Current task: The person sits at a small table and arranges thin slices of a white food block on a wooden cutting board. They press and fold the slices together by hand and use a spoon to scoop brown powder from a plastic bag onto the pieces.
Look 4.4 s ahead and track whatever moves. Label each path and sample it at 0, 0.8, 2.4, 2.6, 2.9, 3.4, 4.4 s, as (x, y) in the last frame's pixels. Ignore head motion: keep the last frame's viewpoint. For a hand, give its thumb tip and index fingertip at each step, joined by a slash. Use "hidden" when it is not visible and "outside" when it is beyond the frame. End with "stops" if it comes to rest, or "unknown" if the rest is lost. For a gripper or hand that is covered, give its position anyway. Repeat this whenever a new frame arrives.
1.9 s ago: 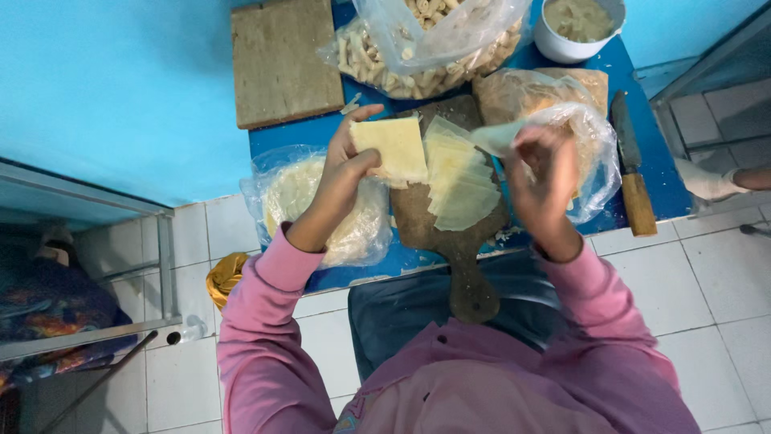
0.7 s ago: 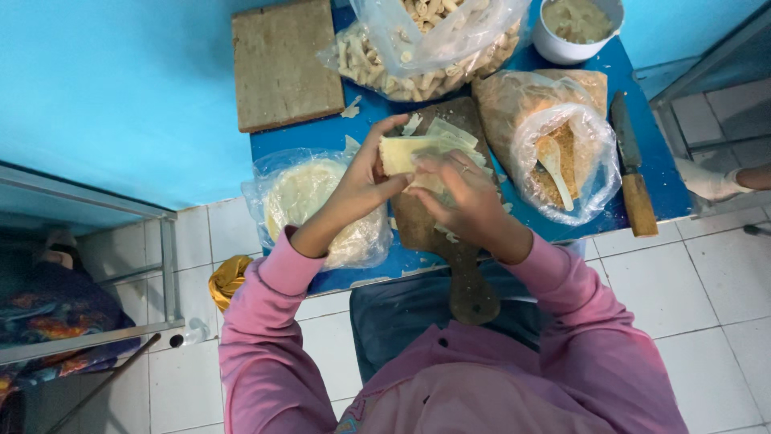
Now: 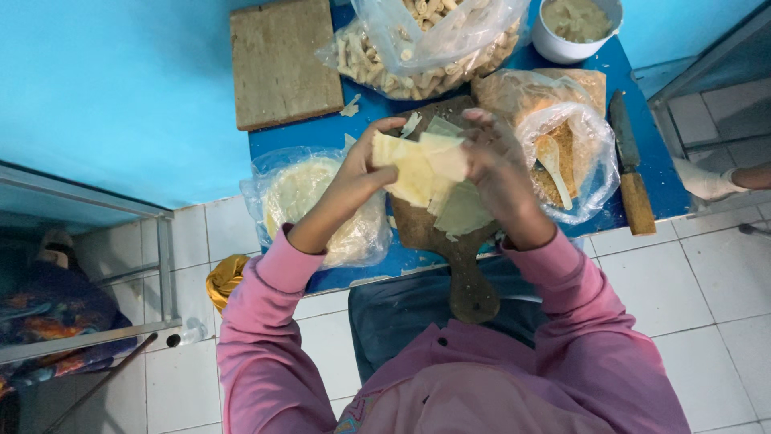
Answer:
stack of pale pastry wrappers: (401, 166) (380, 149) (384, 130) stops
white bowl of paste: (577, 25) (577, 25) (572, 8) (531, 77) (463, 192) (416, 239) (425, 247)
thin pastry wrapper: (443, 157) (457, 214) (471, 218) stops
left hand: (397, 175)/(404, 123) (371, 141)/(368, 108) (362, 126)/(348, 93) (394, 220)/(386, 182) (403, 212)/(435, 168) (412, 298)/(372, 191) (431, 301)/(382, 210)
right hand: (469, 147)/(469, 116) (484, 240)/(467, 230) (537, 49)/outside unknown

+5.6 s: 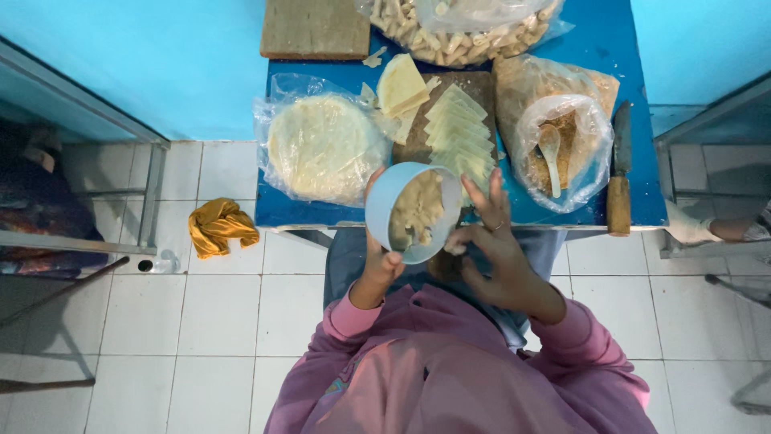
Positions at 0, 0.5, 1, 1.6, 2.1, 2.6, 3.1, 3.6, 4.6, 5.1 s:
white bowl of paste: (414, 212) (506, 197) (613, 30) (600, 36) stops
left hand: (397, 257)/(385, 176) (447, 204)/(473, 176) (438, 211)/(443, 192) (448, 223)/(450, 189) (447, 225)/(450, 190) (448, 224)/(451, 190) (446, 212)/(451, 195) (444, 213)/(451, 195) (437, 183)/(439, 148) (435, 186)/(438, 149)
right hand: (466, 259)/(456, 242) (493, 246)/(532, 155) (566, 45)/outside (500, 186)/(466, 155) (477, 192)/(462, 166) (481, 191)/(451, 171) (500, 152)/(446, 155) (492, 131)/(439, 132) (456, 161)/(443, 122) (461, 174)/(445, 132)

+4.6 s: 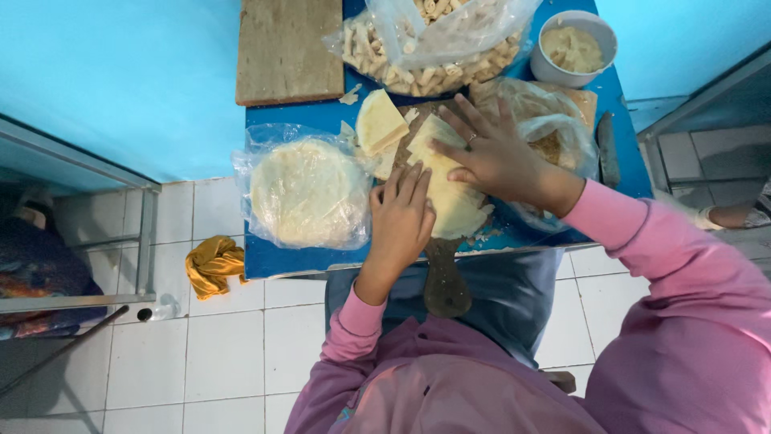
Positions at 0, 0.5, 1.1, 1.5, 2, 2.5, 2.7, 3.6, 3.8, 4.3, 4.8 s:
left hand: (428, 205)/(426, 170) (427, 208)/(426, 171) (426, 208)/(426, 172) (427, 209)/(426, 171) (428, 211)/(428, 171) (428, 212)/(428, 172) (427, 212)/(427, 172) (427, 210)/(427, 170) (426, 209)/(426, 170) (424, 210)/(425, 170) (424, 221)/(413, 213)
right hand: (446, 181)/(428, 143) (451, 193)/(431, 153) (443, 158)/(428, 121) (445, 153)/(435, 107) (447, 148)/(442, 113) (453, 168)/(447, 142) (455, 163)/(455, 141) (567, 85)/(575, 44) (566, 85)/(565, 64) (574, 81)/(580, 51) (544, 204)/(564, 183)

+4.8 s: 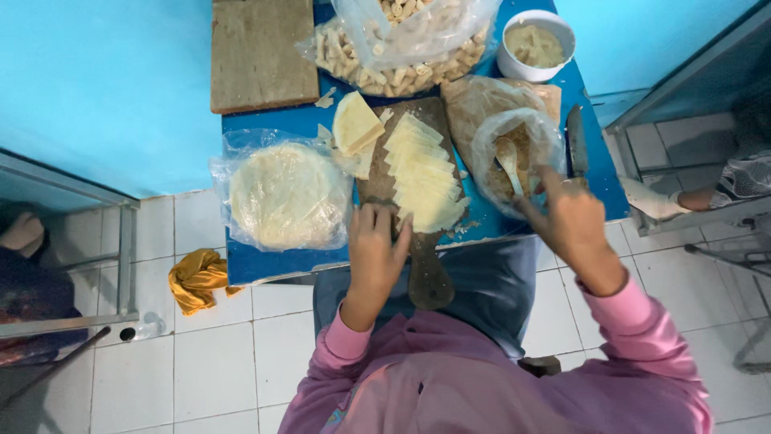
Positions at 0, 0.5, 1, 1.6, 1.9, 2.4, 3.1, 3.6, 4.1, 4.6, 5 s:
white plastic spoon: (511, 168) (520, 159) (532, 143) (528, 174) (526, 174) (457, 216) (516, 178) stops
thin pastry wrapper: (430, 212) (430, 212) (426, 219) (425, 221) stops
left hand: (407, 220)/(395, 213) (410, 220)/(402, 222) (398, 224)/(391, 217) (396, 231)/(391, 219) (396, 233)/(391, 221) (397, 232)/(392, 218) (408, 231)/(402, 221) (410, 240)/(412, 229) stops
right hand: (522, 197)/(539, 176) (525, 176)/(541, 152) (541, 165)/(540, 142) (556, 178)/(576, 157) (559, 178)/(579, 161) (500, 213)/(513, 194) (530, 212)/(551, 210) (440, 231)/(454, 199) (427, 232)/(439, 206) (433, 249)/(426, 220) (430, 241)/(428, 199)

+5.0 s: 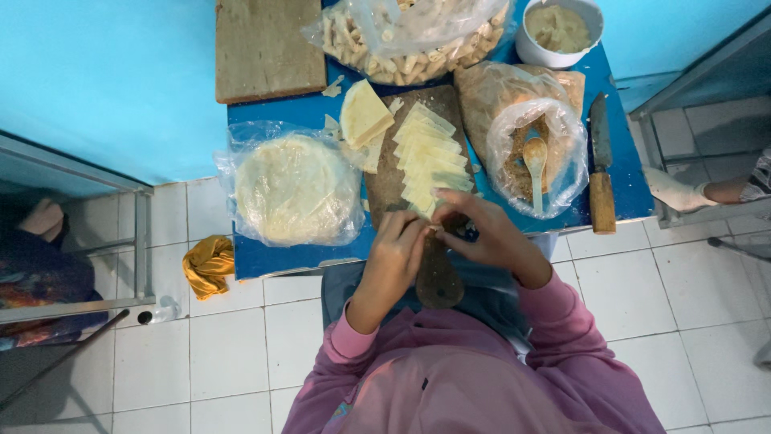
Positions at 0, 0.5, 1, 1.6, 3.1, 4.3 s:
left hand: (425, 234)/(427, 221) (419, 229)/(421, 220) (416, 223)/(420, 216) (415, 214)/(417, 207) (422, 210)/(407, 188) (417, 208)/(411, 196)
right hand: (440, 233)/(438, 191) (435, 225)/(426, 199) (433, 220)/(422, 181) (428, 214)/(424, 183) (512, 131)/(568, 74) (555, 169)/(568, 152)

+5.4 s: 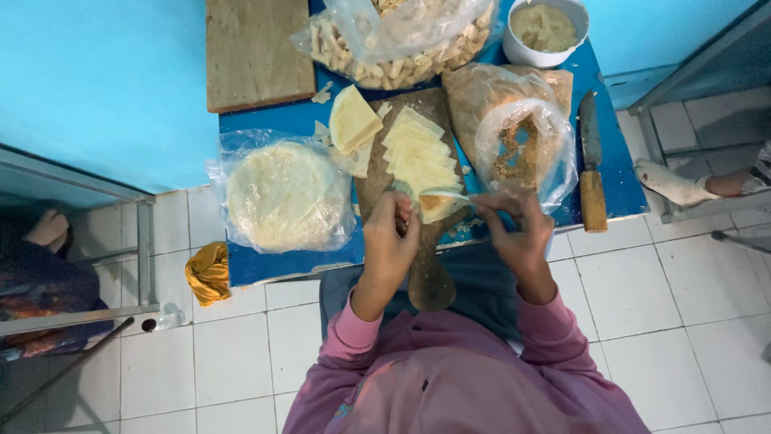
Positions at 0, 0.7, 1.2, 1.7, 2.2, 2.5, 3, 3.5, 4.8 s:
white plastic spoon: (449, 195) (538, 168) stops
left hand: (417, 208)/(409, 204) (425, 209)/(422, 202) (429, 217)/(431, 205) (430, 219)/(436, 205) (430, 218)/(436, 197) (430, 220)/(439, 198) (430, 218)/(435, 201) (435, 220)/(436, 206) (425, 213)/(428, 202)
right hand: (484, 205)/(502, 189) (542, 191)/(552, 176) (465, 205)/(480, 174) (467, 202)/(472, 170) (450, 209)/(456, 181) (452, 208)/(458, 175) (444, 208)/(454, 177) (454, 222)/(454, 178) (444, 209)/(433, 170)

